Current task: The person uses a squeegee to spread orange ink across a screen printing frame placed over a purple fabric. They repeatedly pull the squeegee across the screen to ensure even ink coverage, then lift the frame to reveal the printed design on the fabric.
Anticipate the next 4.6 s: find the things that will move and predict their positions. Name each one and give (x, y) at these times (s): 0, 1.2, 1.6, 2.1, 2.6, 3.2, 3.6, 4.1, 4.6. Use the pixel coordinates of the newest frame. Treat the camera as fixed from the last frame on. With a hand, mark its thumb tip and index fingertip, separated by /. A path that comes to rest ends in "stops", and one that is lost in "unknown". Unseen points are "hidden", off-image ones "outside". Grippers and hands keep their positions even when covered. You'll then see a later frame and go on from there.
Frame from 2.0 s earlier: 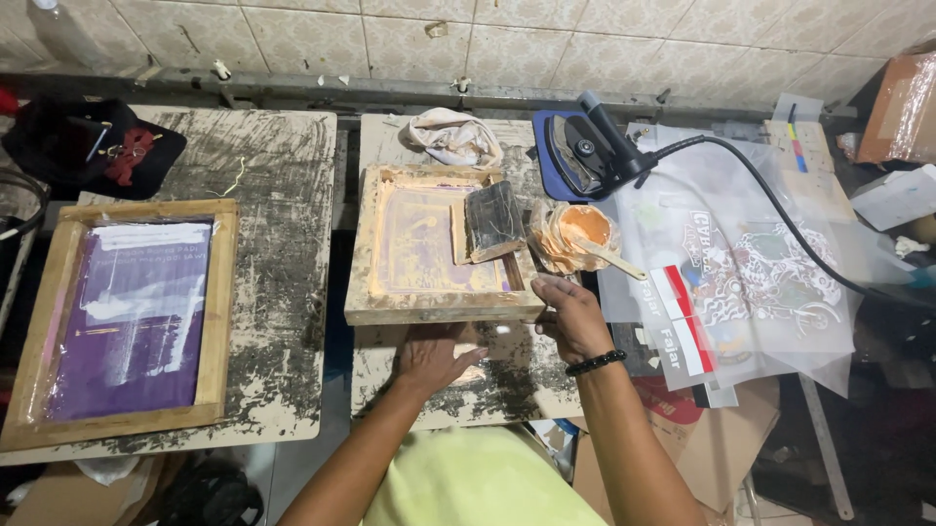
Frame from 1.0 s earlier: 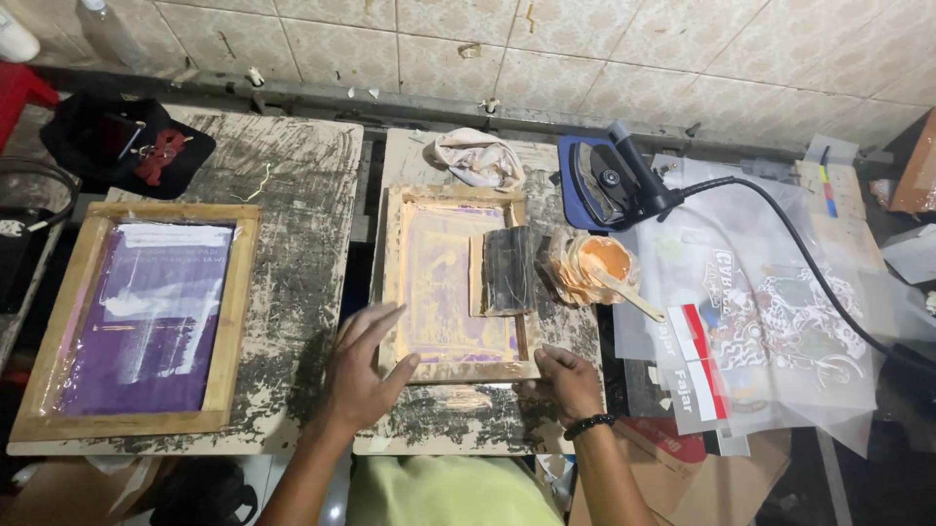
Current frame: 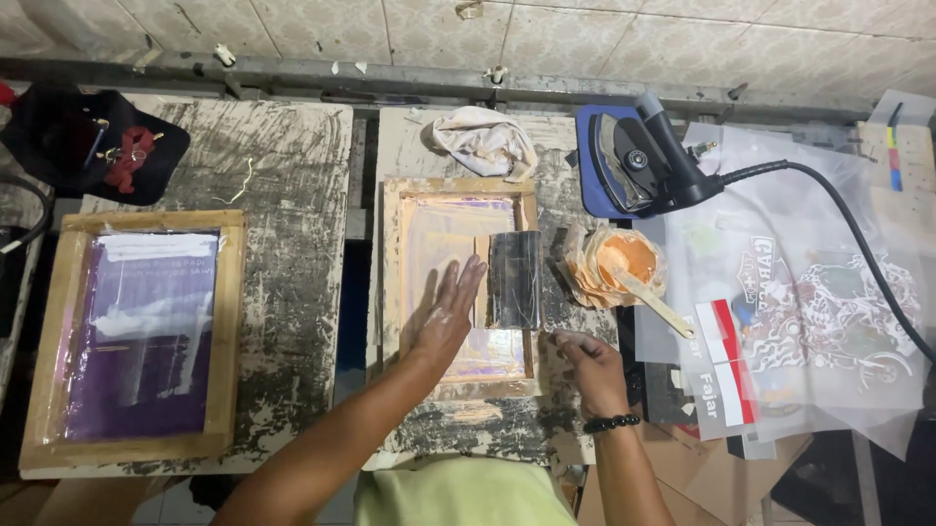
metal-handled squeegee: (509, 281) (504, 232) (473, 221) (459, 234) (456, 286) (469, 263) (454, 269) (459, 224) (455, 293)
left hand: (452, 316)/(460, 289) (402, 344)/(390, 310) (405, 339)/(389, 305) (406, 339)/(387, 304) (405, 340)/(385, 303) stops
right hand: (562, 340)/(556, 335) (519, 250)/(535, 249) (505, 249)/(500, 223) (481, 247)/(481, 236) (483, 301)/(481, 287) (490, 295)/(493, 275) (470, 278)/(462, 264) (481, 234)/(482, 230) (480, 304)/(475, 298)

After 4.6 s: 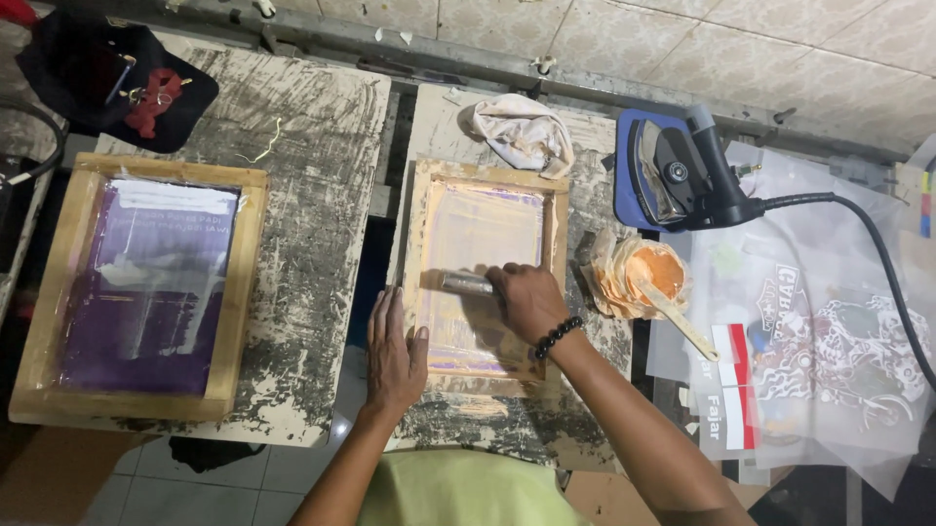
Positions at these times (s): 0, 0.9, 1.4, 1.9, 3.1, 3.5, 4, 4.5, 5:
metal-handled squeegee: (478, 286) (487, 227) (476, 270) (483, 243) (473, 308) (488, 232) (489, 229) (479, 280) (486, 247)
right hand: (499, 300)/(495, 294) (507, 239)/(506, 235) (497, 281)/(494, 280) (502, 253)/(492, 243) (495, 319)/(492, 317) (507, 245)/(501, 236) (513, 246)/(511, 239) (501, 293)/(498, 289) (508, 263)/(504, 255)

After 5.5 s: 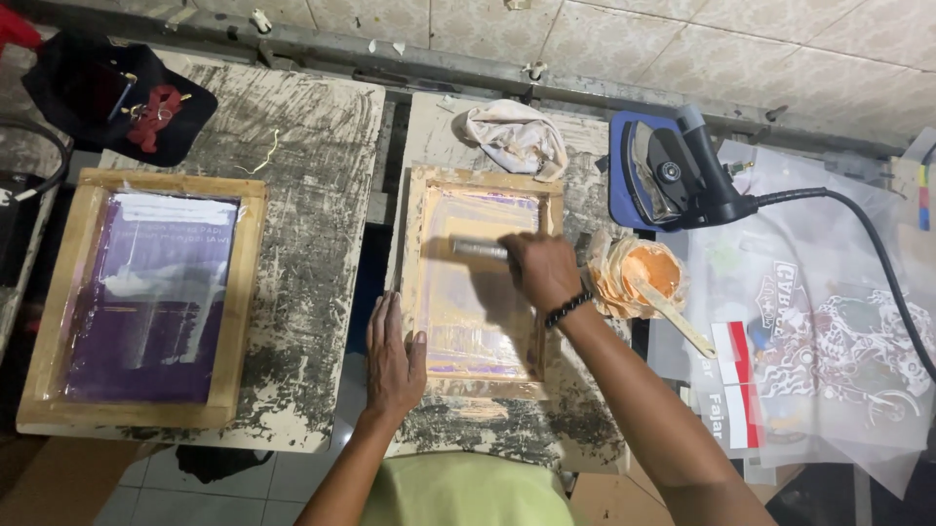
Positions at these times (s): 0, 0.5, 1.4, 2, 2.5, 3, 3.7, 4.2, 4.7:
metal-handled squeegee: (487, 250) (478, 238) (477, 289) (477, 239) (477, 318) (480, 290) (475, 260) (464, 343) (503, 311)
right hand: (512, 260)/(507, 253) (499, 252)/(499, 248) (493, 297)/(479, 287) (500, 254)/(502, 249) (499, 336)/(486, 324) (497, 295)/(483, 286) (496, 273)/(496, 267) (484, 366)/(479, 344) (507, 325)/(512, 301)

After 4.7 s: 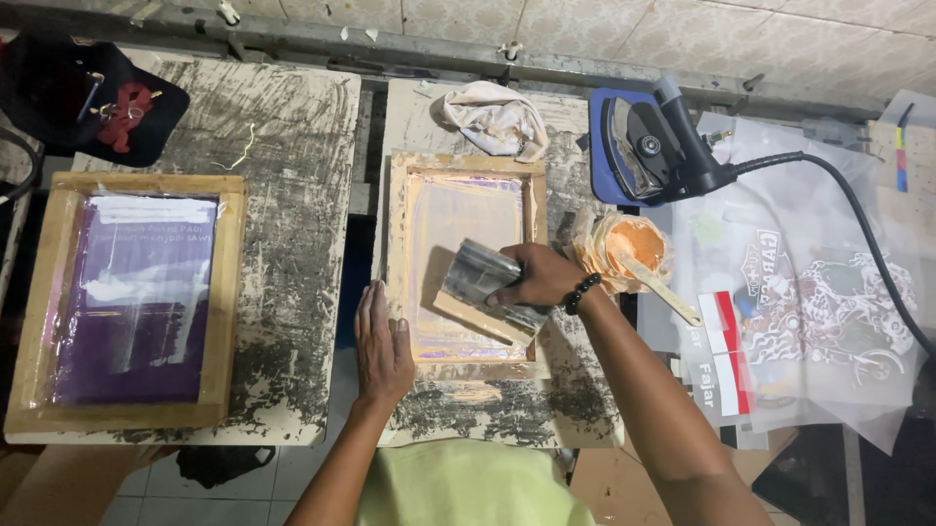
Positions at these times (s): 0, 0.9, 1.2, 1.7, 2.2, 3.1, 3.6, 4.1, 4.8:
metal-handled squeegee: (490, 292) (468, 262) (471, 224) (480, 193) (466, 247) (462, 274) (478, 210) (473, 214) (463, 268)
right hand: (494, 306)/(498, 282) (471, 283)/(462, 247) (479, 242)/(473, 210) (497, 215)/(498, 192) (474, 254)/(467, 249) (480, 286)/(479, 282) (494, 224)/(488, 207) (496, 226)/(494, 224) (478, 282)/(474, 275)

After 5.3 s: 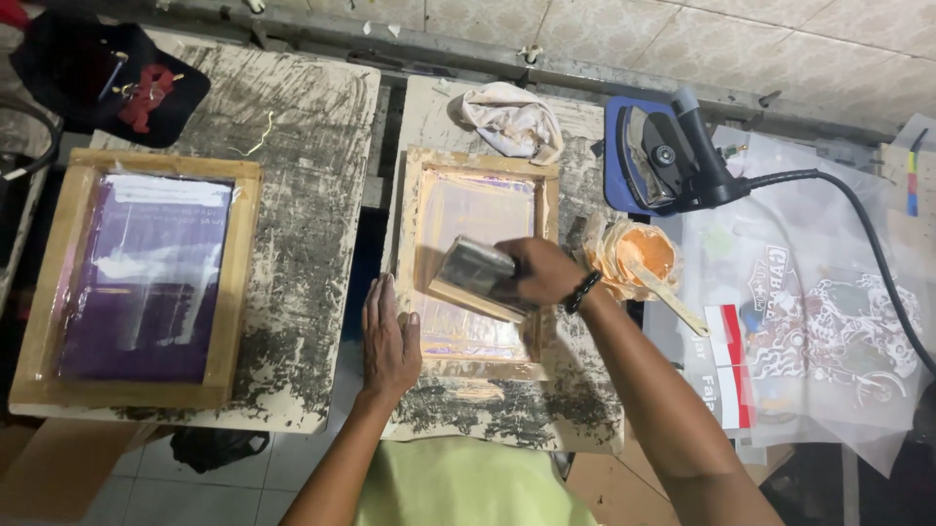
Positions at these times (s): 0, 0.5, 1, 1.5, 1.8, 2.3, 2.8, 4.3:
metal-handled squeegee: (483, 279) (477, 303) (473, 286) (482, 218) (482, 191) (475, 243) (475, 203) (536, 287)
left hand: (411, 314)/(391, 277) (406, 311)/(390, 275) (406, 311)/(390, 273) (409, 311)/(390, 274) (409, 311)/(390, 274) (411, 310)/(390, 272) (408, 310)/(389, 273) (447, 372)/(485, 312)
right hand: (500, 292)/(492, 272) (472, 308)/(461, 281) (469, 297)/(461, 267) (484, 228)/(477, 197) (489, 209)/(484, 180) (473, 252)/(472, 250) (490, 215)/(485, 210) (545, 304)/(547, 292)

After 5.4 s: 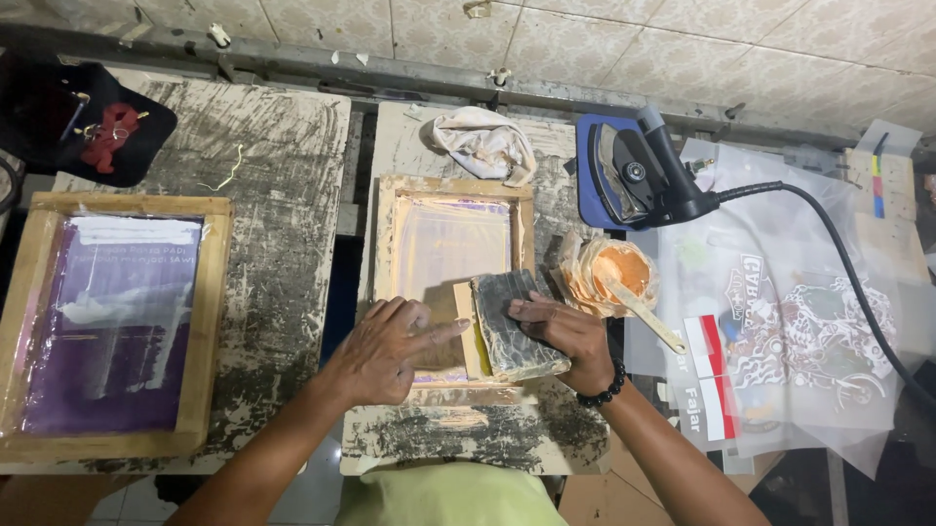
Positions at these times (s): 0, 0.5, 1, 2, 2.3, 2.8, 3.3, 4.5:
metal-handled squeegee: (512, 326) (514, 322) (547, 305) (531, 282) (521, 304) (515, 324) (520, 322) (545, 336)
left hand: (398, 365)/(463, 324) (398, 319)/(459, 278) (452, 270)/(472, 241) (401, 322)/(430, 276) (400, 377)/(468, 346) (396, 395)/(474, 368) (397, 342)/(481, 333) (445, 313)/(477, 264)
right hand: (512, 342)/(516, 334) (518, 338)/(522, 328) (549, 313)/(563, 309) (543, 268)/(548, 267) (527, 274)/(525, 281) (516, 297)/(514, 304) (518, 297)/(515, 304) (551, 311)/(554, 317)

